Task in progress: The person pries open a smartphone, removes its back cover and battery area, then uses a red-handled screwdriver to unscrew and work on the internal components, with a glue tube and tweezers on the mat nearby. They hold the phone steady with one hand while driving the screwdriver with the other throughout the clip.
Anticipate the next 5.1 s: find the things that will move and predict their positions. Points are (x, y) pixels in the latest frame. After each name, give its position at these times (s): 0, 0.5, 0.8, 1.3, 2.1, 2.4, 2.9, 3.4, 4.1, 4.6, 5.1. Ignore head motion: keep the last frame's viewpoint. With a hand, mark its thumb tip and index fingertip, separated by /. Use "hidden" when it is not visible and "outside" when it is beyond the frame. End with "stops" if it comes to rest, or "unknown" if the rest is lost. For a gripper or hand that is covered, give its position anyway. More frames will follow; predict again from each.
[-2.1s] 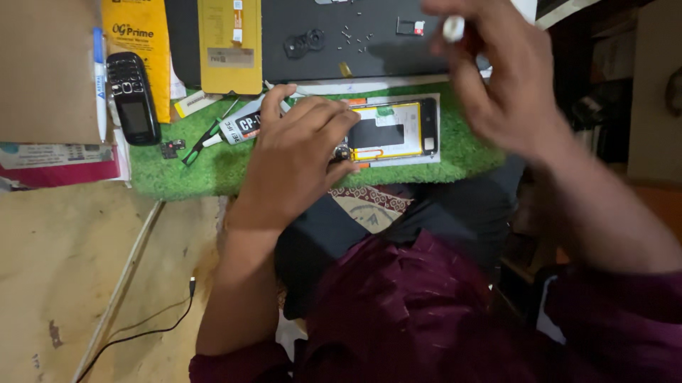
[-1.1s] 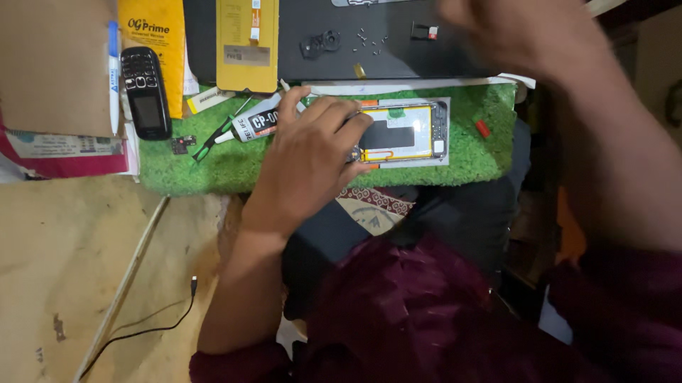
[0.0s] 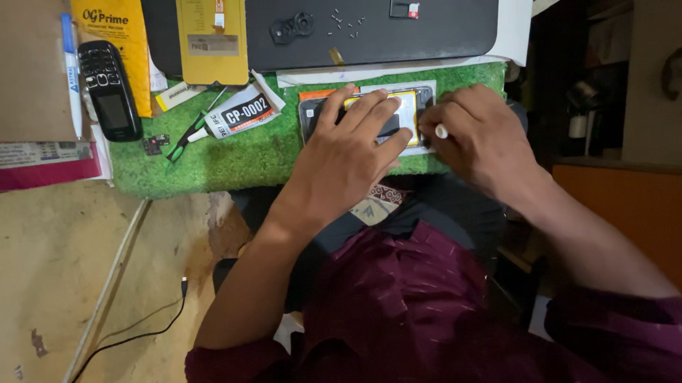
red and white screwdriver: (440, 131) (492, 92) (522, 82) (517, 92) (460, 156) (452, 160) (451, 164) (463, 152) (461, 158) (492, 131) (503, 115)
left hand: (396, 159)/(406, 132) (385, 143)/(410, 128) (396, 146)/(414, 122) (382, 150)/(419, 140) (396, 159)/(406, 129) (398, 159)/(408, 129) (398, 158)/(408, 130) (389, 152)/(411, 137) (391, 158)/(414, 144) (394, 157)/(419, 142) (397, 160)/(419, 144)
right hand: (433, 134)/(431, 123) (484, 105)/(477, 71) (524, 82)/(545, 54) (520, 91)/(542, 68) (441, 151)/(436, 140) (429, 154)/(426, 142) (430, 155)/(428, 146) (437, 151)/(433, 135) (438, 150)/(438, 140) (459, 121)/(460, 107) (487, 113)/(474, 104)

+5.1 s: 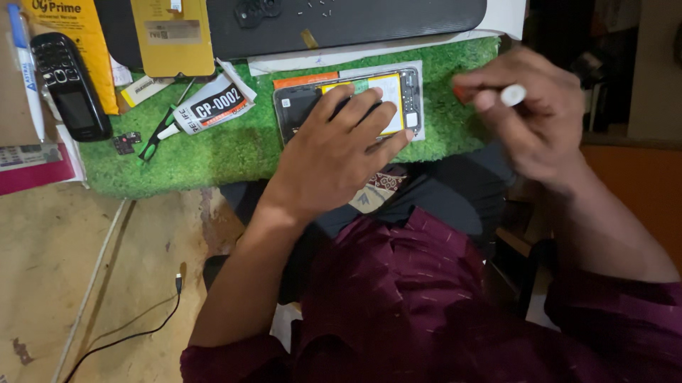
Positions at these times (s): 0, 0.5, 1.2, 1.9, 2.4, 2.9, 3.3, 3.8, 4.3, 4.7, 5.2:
red and white screwdriver: (497, 96) (518, 85) (508, 86) (502, 92) (516, 90) (513, 108) (505, 123) (497, 122) (499, 119) (499, 122) (506, 120)
left hand: (386, 149)/(408, 130) (382, 145)/(410, 126) (405, 146)/(407, 137) (398, 143)/(399, 134) (403, 124)/(395, 111) (391, 111)/(373, 83) (391, 110)/(366, 92) (393, 111)/(367, 97) (396, 114)/(370, 99) (398, 116)/(374, 104) (397, 113)/(379, 86)
right hand: (480, 94)/(466, 85) (560, 82)/(521, 60) (529, 86)/(501, 73) (520, 91)/(493, 86) (540, 90)/(510, 77) (546, 124)/(530, 95) (532, 134)/(510, 113) (521, 132)/(500, 112) (527, 129)/(505, 108) (511, 128)/(501, 109) (524, 130)/(515, 106)

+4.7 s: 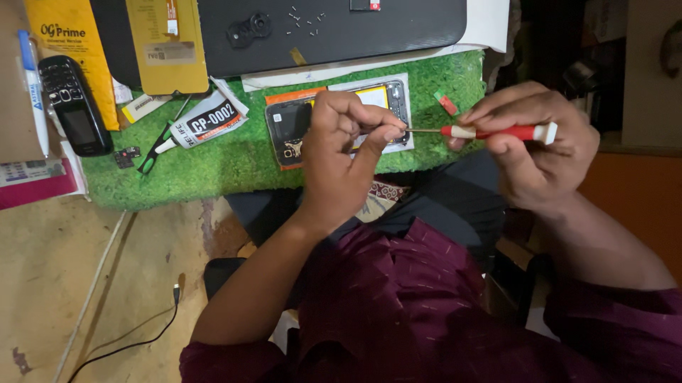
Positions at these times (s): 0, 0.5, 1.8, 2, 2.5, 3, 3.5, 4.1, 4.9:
red and white screwdriver: (485, 132) (491, 131) (444, 133) (430, 135) (475, 122) (451, 132) (446, 141) (450, 140) (473, 112)
left hand: (389, 127)/(365, 117) (388, 125)/(369, 99) (389, 155)/(384, 98) (387, 157)/(382, 99) (382, 156)/(385, 106) (384, 158)/(388, 109) (386, 158)/(391, 113) (387, 150)/(395, 121) (382, 153)/(396, 138)
right hand: (496, 138)/(487, 120) (508, 140)/(500, 117) (419, 135)/(421, 124) (413, 139)/(411, 127) (434, 121)/(449, 119) (417, 140)/(425, 123) (416, 141)/(412, 99) (419, 138)/(427, 86) (485, 114)/(516, 75)

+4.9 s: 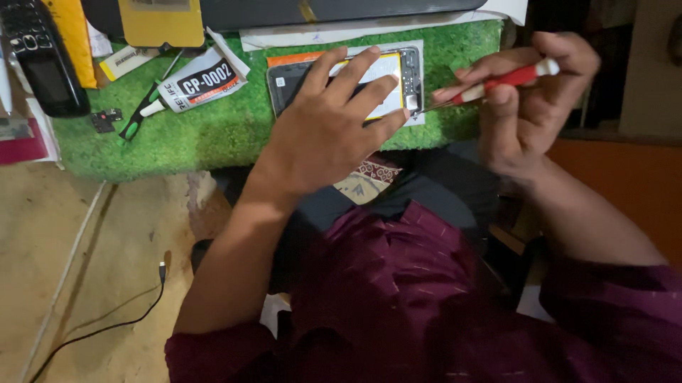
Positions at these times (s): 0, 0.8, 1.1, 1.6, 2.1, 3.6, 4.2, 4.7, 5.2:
red and white screwdriver: (488, 87) (477, 93) (476, 93) (470, 100) (442, 111) (441, 111) (486, 40) outside hidden
left hand: (386, 129)/(401, 113) (389, 133)/(403, 116) (392, 131)/(395, 119) (392, 129)/(398, 116) (387, 129)/(388, 104) stops
right hand: (499, 90)/(539, 47) (487, 92)/(511, 63) (487, 95)/(515, 63) (449, 106)/(469, 72) (448, 99)/(451, 81) (445, 102)/(445, 91) (443, 51)/(452, 27) outside outside

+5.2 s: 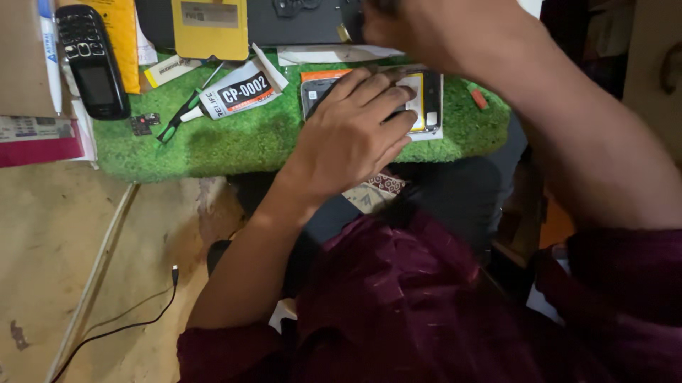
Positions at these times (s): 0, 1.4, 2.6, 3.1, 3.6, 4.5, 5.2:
red and white screwdriver: hidden (534, 32) (496, 39) (496, 39) (498, 41) (462, 57) (462, 53)
left hand: (408, 141)/(409, 119) (398, 140)/(423, 84) (396, 146)/(421, 82) (396, 144)/(423, 84) (398, 148)/(422, 84) (399, 143)/(411, 79) (397, 142)/(408, 75)
right hand: (380, 7)/(400, 8) (530, 27)/outside (503, 37)/outside (504, 36)/outside (489, 47)/outside (433, 68)/(461, 24) (441, 67)/(459, 31)

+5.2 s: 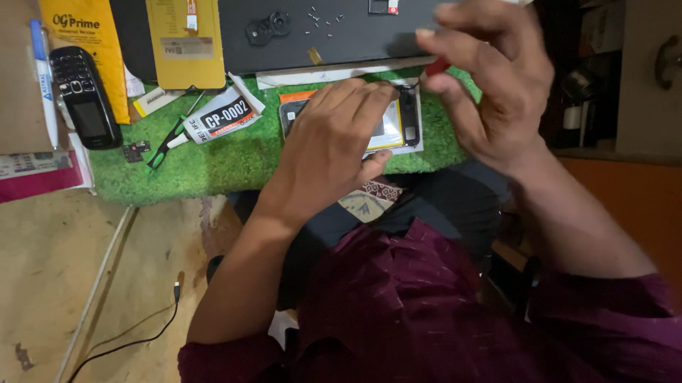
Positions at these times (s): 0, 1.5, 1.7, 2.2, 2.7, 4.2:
red and white screwdriver: (436, 68) (447, 49) (414, 0) (329, 31) (465, 68) (496, 63)
left hand: (384, 154)/(388, 90) (387, 156)/(394, 99) (387, 156)/(395, 102) (389, 155)/(392, 105) (389, 155)/(395, 108) (383, 150)/(408, 115)
right hand: (418, 82)/(430, 48) (441, 54)/(451, 9) (425, 12)/(415, 5) (342, 36)/(342, 13) (450, 80)/(463, 63) (483, 76)/(534, 19)

